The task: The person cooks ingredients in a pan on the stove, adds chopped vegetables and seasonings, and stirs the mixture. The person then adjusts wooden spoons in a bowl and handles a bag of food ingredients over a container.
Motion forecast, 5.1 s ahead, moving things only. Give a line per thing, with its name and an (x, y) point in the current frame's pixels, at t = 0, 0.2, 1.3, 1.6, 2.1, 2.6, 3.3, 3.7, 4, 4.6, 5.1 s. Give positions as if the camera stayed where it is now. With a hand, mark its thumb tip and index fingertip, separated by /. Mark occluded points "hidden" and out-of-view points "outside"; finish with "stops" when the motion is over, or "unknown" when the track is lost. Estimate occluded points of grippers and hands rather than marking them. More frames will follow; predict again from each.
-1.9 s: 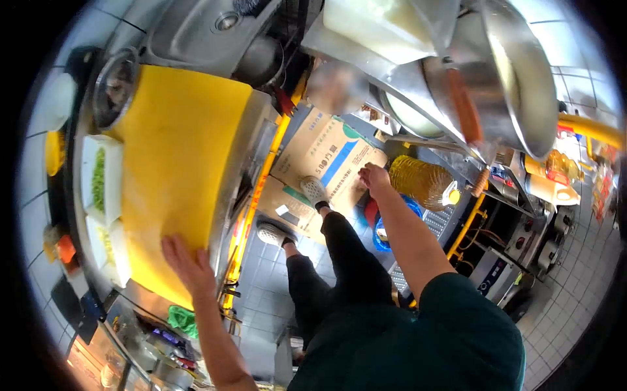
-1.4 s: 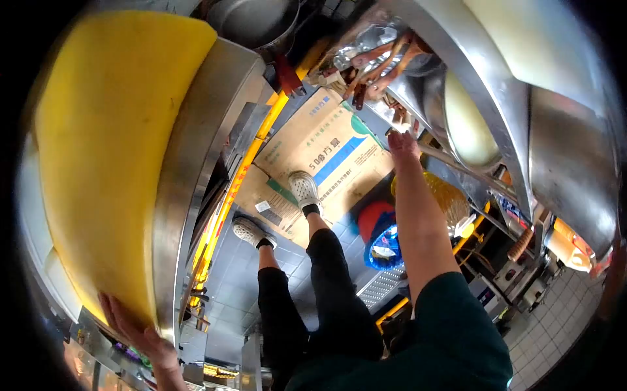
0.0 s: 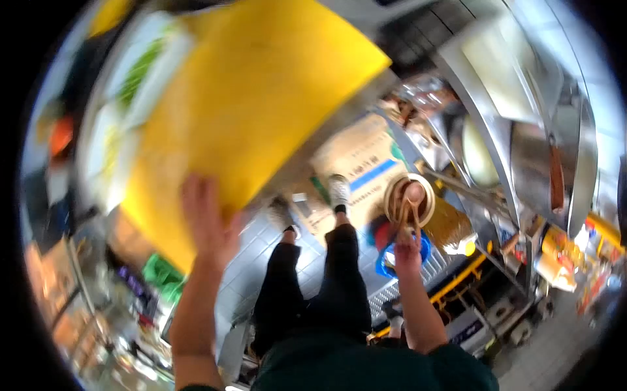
beige clay pot with handle: (409, 201) (375, 222) (161, 228) (161, 228) (161, 228) (159, 219) (139, 170) (163, 225) stops
wooden spoon: (402, 211) (358, 229) (150, 245) (143, 245) (149, 245) (152, 218) (168, 218) (176, 218) (159, 244) (163, 229) (163, 229)
stacked wooden spoons: (413, 205) (384, 221) (141, 250) (149, 240) (306, 235) (434, 156) hidden hidden hidden hidden hidden
metal ladle with yellow handle: hidden hidden (137, 321) (137, 321) (137, 321) (137, 321) (137, 321) (137, 321) (137, 321) (130, 320) (127, 336)
left hand: (240, 210)/(210, 179) (230, 223)/(204, 194) (170, 289)/(181, 291) (168, 292)/(178, 296) (163, 289)/(138, 273) (196, 247)/(178, 232) (126, 239)/(141, 207) (191, 271)/(185, 261) (167, 306)/(144, 286) (152, 344)/(143, 338) (135, 354)/(127, 351)
right hand: (412, 238)/(414, 227) (397, 274)/(392, 258) (163, 293)/(185, 288) (163, 281)/(188, 282) (293, 292)/(305, 286) (424, 162)/(423, 168) (414, 238)/(419, 225) (423, 278)/(431, 264) (363, 268)/(369, 252) (301, 284)/(306, 266) (303, 243)/(307, 229)

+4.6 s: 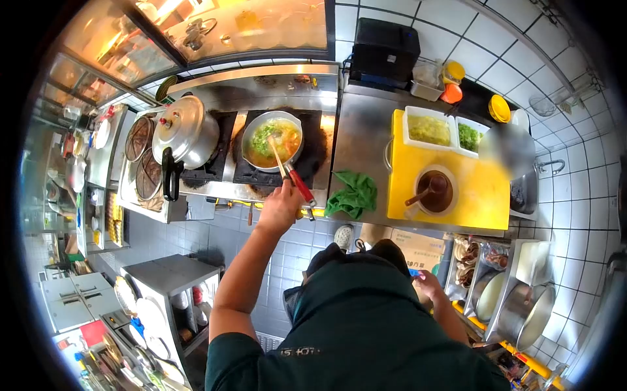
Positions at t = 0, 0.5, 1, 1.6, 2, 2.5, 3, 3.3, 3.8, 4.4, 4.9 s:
metal ladle with yellow handle: (280, 164) (276, 168) (276, 170) (269, 164) (271, 170) (318, 155) (385, 137) (432, 127) (552, 268) (546, 254) (556, 254)
left hand: (292, 204)/(296, 191) (286, 188)/(286, 177) (292, 187)/(289, 177) (281, 190)/(278, 189) (280, 199)/(280, 192) (270, 217)/(271, 203) (261, 190)/(259, 176) (436, 214)/(445, 190) (554, 281)/(557, 280) (553, 263)/(553, 262) (569, 257)/(565, 255)
right hand: (415, 277)/(419, 272) (426, 261)/(429, 257) (433, 271)/(433, 269) (409, 267)/(409, 266) (403, 272)/(404, 271) (394, 287)/(398, 283) (396, 297)/(399, 296) (409, 312)/(408, 313) (411, 336)/(410, 334) (405, 342)/(400, 343) (412, 337)/(413, 334)

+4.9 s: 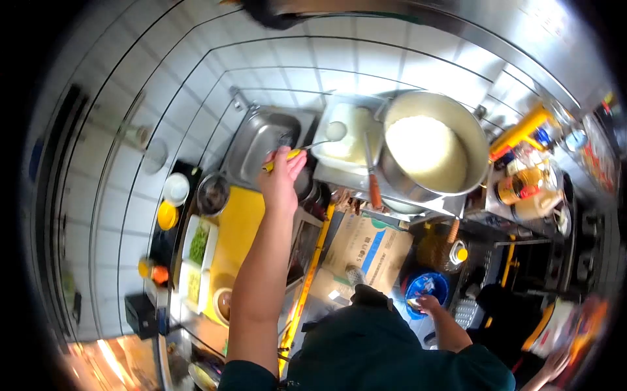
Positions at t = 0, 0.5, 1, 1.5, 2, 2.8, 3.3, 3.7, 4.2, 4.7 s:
metal ladle with yellow handle: (305, 148) (194, 318) outside (214, 382) stops
left hand: (284, 148)/(288, 150) (178, 355)/(180, 348) outside outside outside outside outside outside outside outside
right hand: (414, 306)/(414, 302) (400, 273)/(398, 274) (331, 308)/(334, 309) (355, 320)/(353, 317) (318, 317)/(320, 315) (322, 309)/(323, 310) (331, 317)/(331, 318) (316, 311)/(322, 306) (247, 288)/(255, 280) (222, 322)/(225, 320)

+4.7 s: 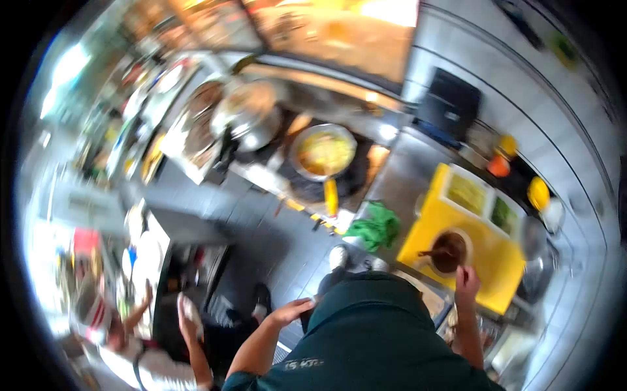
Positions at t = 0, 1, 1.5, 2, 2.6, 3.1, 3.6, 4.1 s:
metal ladle with yellow handle: (329, 179) (329, 179) (329, 179) (329, 179) (311, 181) (315, 177) (325, 182) (319, 171)
green cloth: (375, 226) (375, 226) (375, 226) (375, 226) (375, 226) (375, 226) (371, 226) (393, 211)
left hand: (312, 301)/(317, 307) (301, 339)/(302, 316) (271, 248)/(264, 240) (311, 223)/(311, 200) (314, 210)/(312, 209) (318, 202)/(316, 202) (324, 205)/(323, 204) (327, 207)/(320, 197)
right hand: (459, 269)/(461, 272) (387, 265)/(372, 248) (342, 263)/(329, 256) (370, 261)/(370, 259) (378, 265)/(380, 263) unknown

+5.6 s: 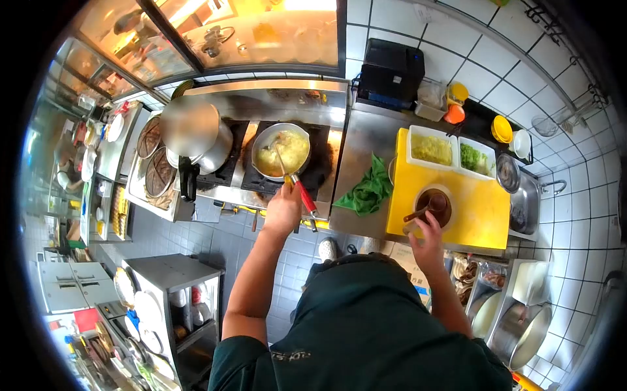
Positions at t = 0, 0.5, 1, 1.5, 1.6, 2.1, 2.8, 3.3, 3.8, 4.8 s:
metal ladle with yellow handle: (284, 170) (278, 169) (295, 176) (286, 173) stops
left hand: (297, 198)/(297, 194) (290, 195)/(289, 188) (303, 206)/(303, 197) (300, 208)/(297, 200) (307, 207)/(302, 198) (286, 253)/(274, 242) (303, 293)/(297, 288) (311, 274)/(305, 267) (314, 284)/(310, 278) (296, 198)/(301, 186)
right hand: (412, 235)/(419, 220) (414, 240)/(416, 237) (411, 240)/(413, 238) (384, 254)/(385, 250) (372, 260)/(374, 256) (342, 252)/(344, 230) (326, 228)/(333, 198) stops

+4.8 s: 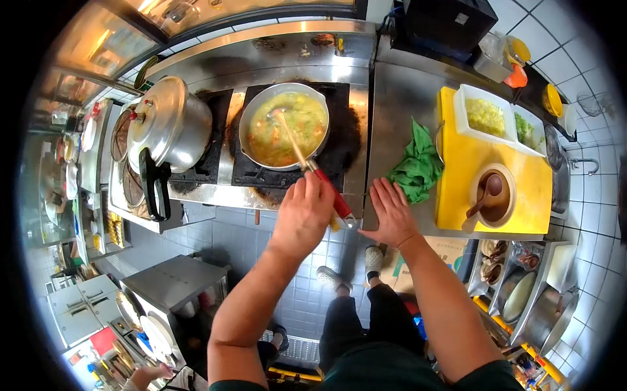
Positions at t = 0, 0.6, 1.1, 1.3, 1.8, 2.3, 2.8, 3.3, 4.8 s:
metal ladle with yellow handle: (301, 158) (262, 156) (260, 161) (250, 167) (234, 171) (270, 155) (282, 166) (284, 167) (311, 165)
left hand: (318, 202)/(325, 182) (266, 179)/(268, 166) (223, 188)/(236, 176) (215, 208)/(225, 191) (206, 231)/(213, 208) (268, 198)/(277, 178) (291, 204)/(288, 189) (296, 198)/(296, 183) (356, 241)/(332, 201)

